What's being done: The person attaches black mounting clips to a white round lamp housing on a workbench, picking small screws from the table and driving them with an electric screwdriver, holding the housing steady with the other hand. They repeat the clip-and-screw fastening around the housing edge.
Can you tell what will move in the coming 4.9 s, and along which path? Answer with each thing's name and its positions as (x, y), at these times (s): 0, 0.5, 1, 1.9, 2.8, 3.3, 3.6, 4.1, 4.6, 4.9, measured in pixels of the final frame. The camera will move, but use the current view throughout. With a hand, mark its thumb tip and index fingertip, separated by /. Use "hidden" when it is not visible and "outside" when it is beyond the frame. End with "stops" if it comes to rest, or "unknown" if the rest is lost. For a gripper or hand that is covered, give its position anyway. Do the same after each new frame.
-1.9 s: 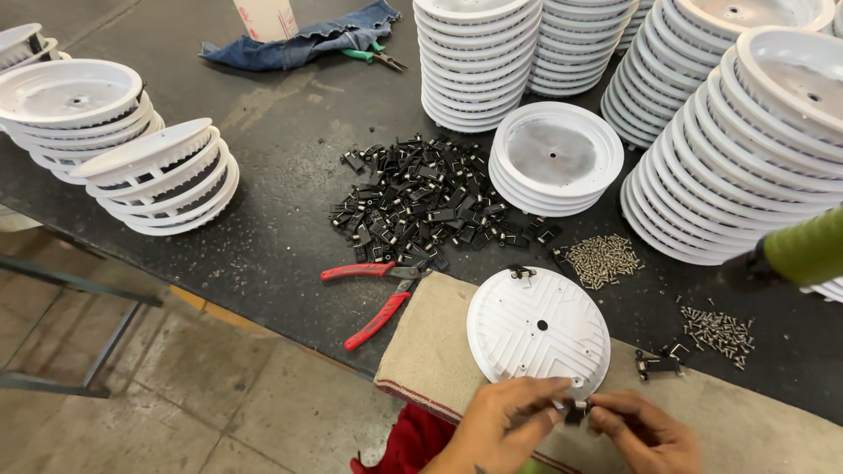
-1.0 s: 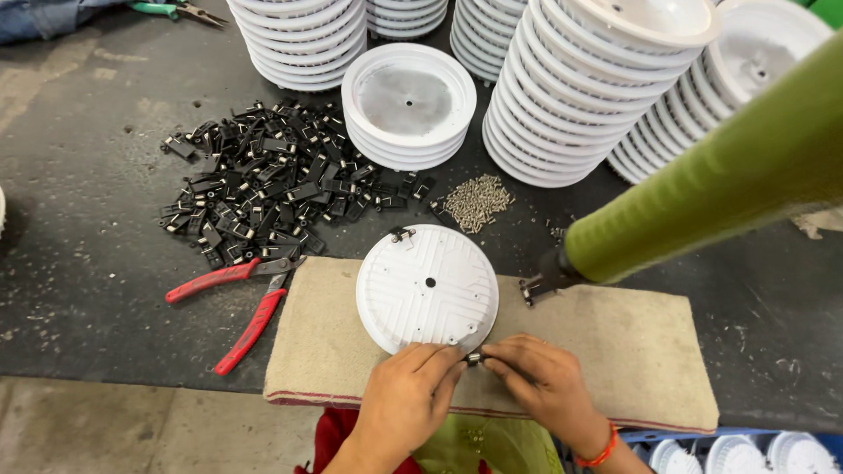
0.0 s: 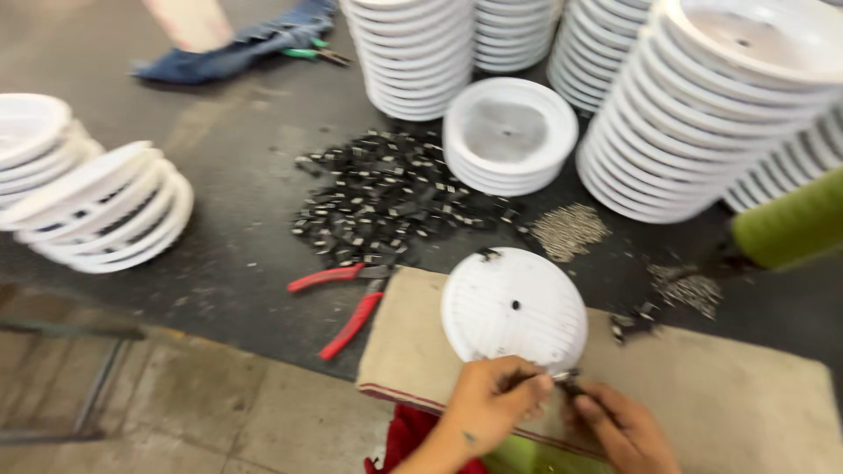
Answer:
white round lamp housing: (514, 309) (513, 322) (515, 325) (505, 315) (497, 319) (499, 306) stops
black mounting clip: (566, 382) (581, 384) (564, 444) (534, 391) (526, 385) (534, 367) (531, 366) (534, 370) stops
left hand: (541, 375)/(541, 375) (537, 385)/(529, 368) (558, 449)/(555, 448) (519, 369)/(517, 356) (524, 382)/(513, 377) (530, 367)/(519, 365) (527, 366)/(518, 364) (533, 371)/(519, 368) stops
right hand: (580, 403)/(570, 387) (589, 392)/(587, 389) (577, 457)/(573, 454) (521, 406)/(544, 401) (540, 363)/(536, 355) (658, 332)/(659, 321) (640, 333)/(647, 326) (617, 360)/(616, 350) (545, 375)/(541, 360) (546, 372)/(542, 361)

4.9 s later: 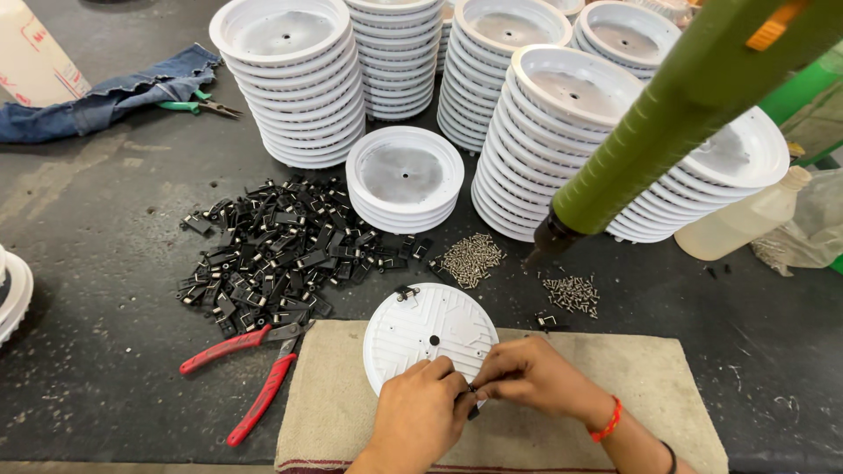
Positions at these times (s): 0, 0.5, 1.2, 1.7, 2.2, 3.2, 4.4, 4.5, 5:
green electric screwdriver: (665, 121) (665, 121) (665, 121) (726, 253) (678, 321) (611, 327) (782, 214) stops
white round lamp housing: (431, 342) (433, 343) (433, 343) (428, 339) (430, 333) (422, 325) (427, 333) stops
black mounting clip: (473, 403) (474, 402) (475, 400) (472, 395) (474, 389) (468, 372) (466, 391) stops
left hand: (474, 400)/(458, 396) (472, 400)/(458, 396) (472, 398)/(458, 398) (468, 395)/(455, 395) (472, 387)/(458, 391) (469, 378)/(453, 380) (470, 399)/(456, 365) (469, 401)/(456, 371) (467, 408)/(453, 375)
right hand: (484, 396)/(478, 386) (484, 387)/(479, 382) (824, 272)/(765, 158) (657, 280)/(660, 234) (630, 339)/(627, 309) (534, 341)/(545, 312) (615, 272)/(580, 270) (579, 283)/(569, 278) (550, 294)/(555, 282)

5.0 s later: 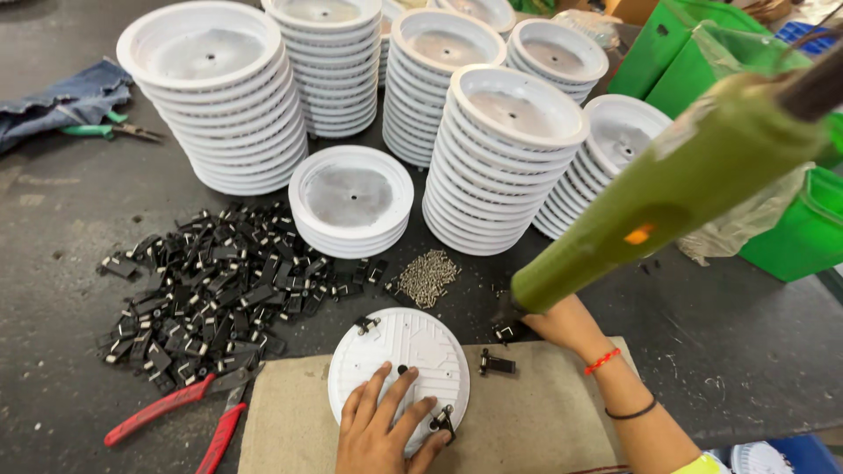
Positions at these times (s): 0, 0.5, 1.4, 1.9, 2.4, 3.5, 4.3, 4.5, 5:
green electric screwdriver: (659, 204) (659, 204) (659, 204) (659, 204) (659, 204) (659, 204) (591, 342) (591, 343) (579, 352)
left hand: (444, 438)/(427, 406) (440, 440)/(423, 408) (444, 438)/(406, 382) (445, 441)/(407, 386) (449, 442)/(408, 387) (442, 449)/(407, 387) (449, 438)/(388, 369) stops
right hand: (514, 309)/(517, 297) (501, 314)/(503, 309) (504, 313)/(508, 311) (507, 311)/(506, 302) (512, 314)/(514, 307) (465, 436)/(454, 420) (499, 378)/(515, 350) (500, 377)/(517, 351) (481, 386)/(496, 353)

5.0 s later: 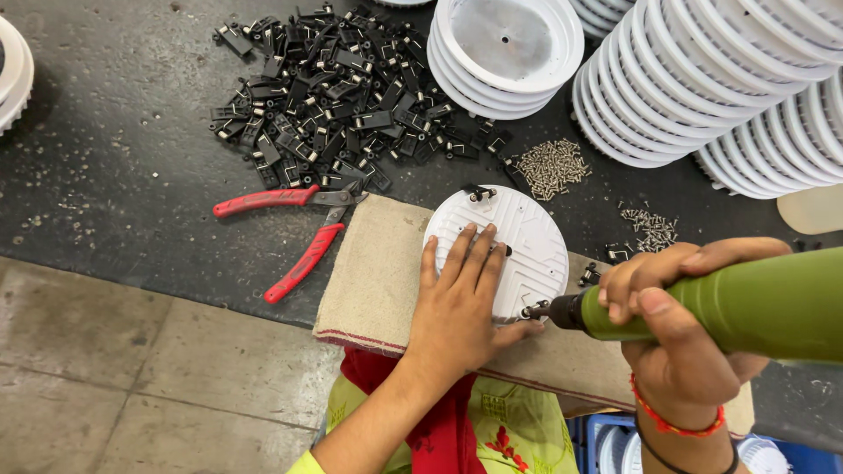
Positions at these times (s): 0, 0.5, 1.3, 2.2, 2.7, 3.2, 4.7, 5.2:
green electric screwdriver: (718, 305) (702, 317) (812, 266) outside outside outside outside (752, 332)
white round lamp housing: (497, 252) (470, 230) (501, 293) (709, 458) hidden hidden hidden hidden
white round lamp housing: (507, 38) (507, 38) (507, 38) (507, 38) (507, 38) (507, 38) (500, 274) (498, 264)
black mounting clip: (535, 312) (535, 312) hidden (471, 351) hidden hidden hidden hidden
left hand: (538, 331)/(494, 247) (526, 321)/(488, 238) (512, 390)/(534, 347) (506, 394)/(512, 342) (525, 159)/(513, 115) (560, 84)/(569, 87) (537, 352)/(525, 277) (534, 339)/(520, 267)
right hand: (658, 298)/(701, 268) (613, 293)/(657, 253) (824, 273)/outside outside/(782, 375) unknown

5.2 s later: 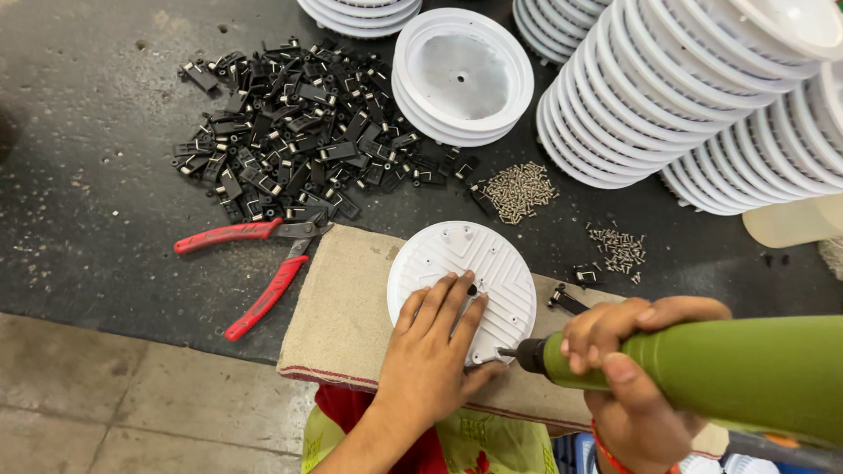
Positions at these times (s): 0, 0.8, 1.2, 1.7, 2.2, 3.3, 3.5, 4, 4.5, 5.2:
green electric screwdriver: (698, 366) (661, 378) (731, 358) outside stops
black mounting clip: (568, 302) (568, 302) (568, 302) (561, 309) (531, 382) (539, 391) (579, 389) (629, 360) (591, 386) (491, 405)
left hand: (496, 371)/(479, 298) (484, 376)/(474, 299) (499, 372)/(476, 302) (500, 395)/(492, 354) (522, 386)/(534, 391) (542, 423)/(535, 412) (583, 413)/(569, 399) (626, 342)/(615, 332) (621, 391)/(609, 395) (493, 418)/(470, 408)
right hand: (625, 361)/(653, 332) (576, 369)/(604, 339) (656, 387)/(656, 327) (587, 324)/(596, 305) (557, 405)/(551, 382) (560, 418)/(559, 404) (594, 414)/(597, 399) (653, 388)/(655, 378) (621, 412)/(622, 396) (503, 424)/(508, 418)

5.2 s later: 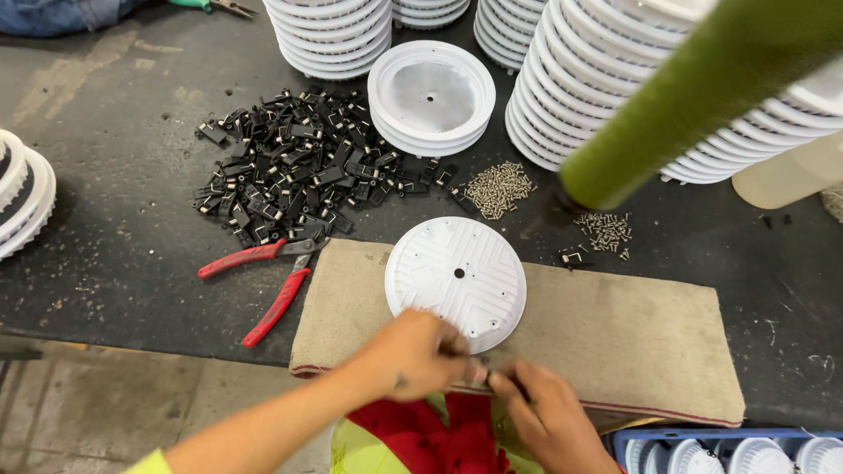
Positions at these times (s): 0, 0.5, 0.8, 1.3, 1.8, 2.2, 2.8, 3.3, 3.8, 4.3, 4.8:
green electric screwdriver: (685, 108) (685, 108) (685, 108) (685, 108) (685, 108) (685, 108) (685, 108) (685, 108) (638, 238) (637, 268) (628, 267)
white round lamp housing: (456, 280) (456, 277) (456, 274) (455, 274) (451, 266) (448, 267) (447, 264) stops
black mounting clip: (490, 378) (490, 340) (490, 334) (490, 323) (488, 309) (485, 309) (483, 305) (482, 305) (481, 300) stops
left hand: (478, 375)/(460, 372) (476, 320)/(476, 301) (503, 306)/(502, 302) (485, 335)/(472, 334) (483, 321)/(470, 316) (480, 318)/(468, 315) (477, 314)/(465, 311) (475, 313)/(464, 310) stops
right hand: (495, 386)/(501, 383) (475, 348)/(495, 345) (498, 363)/(518, 359) (528, 204)/(526, 200) (508, 195)/(511, 191) (504, 203)/(506, 195) (501, 311)/(495, 294) (585, 230)/(607, 200) (577, 222)/(589, 208) (580, 253)/(592, 243) (557, 254)/(572, 241)

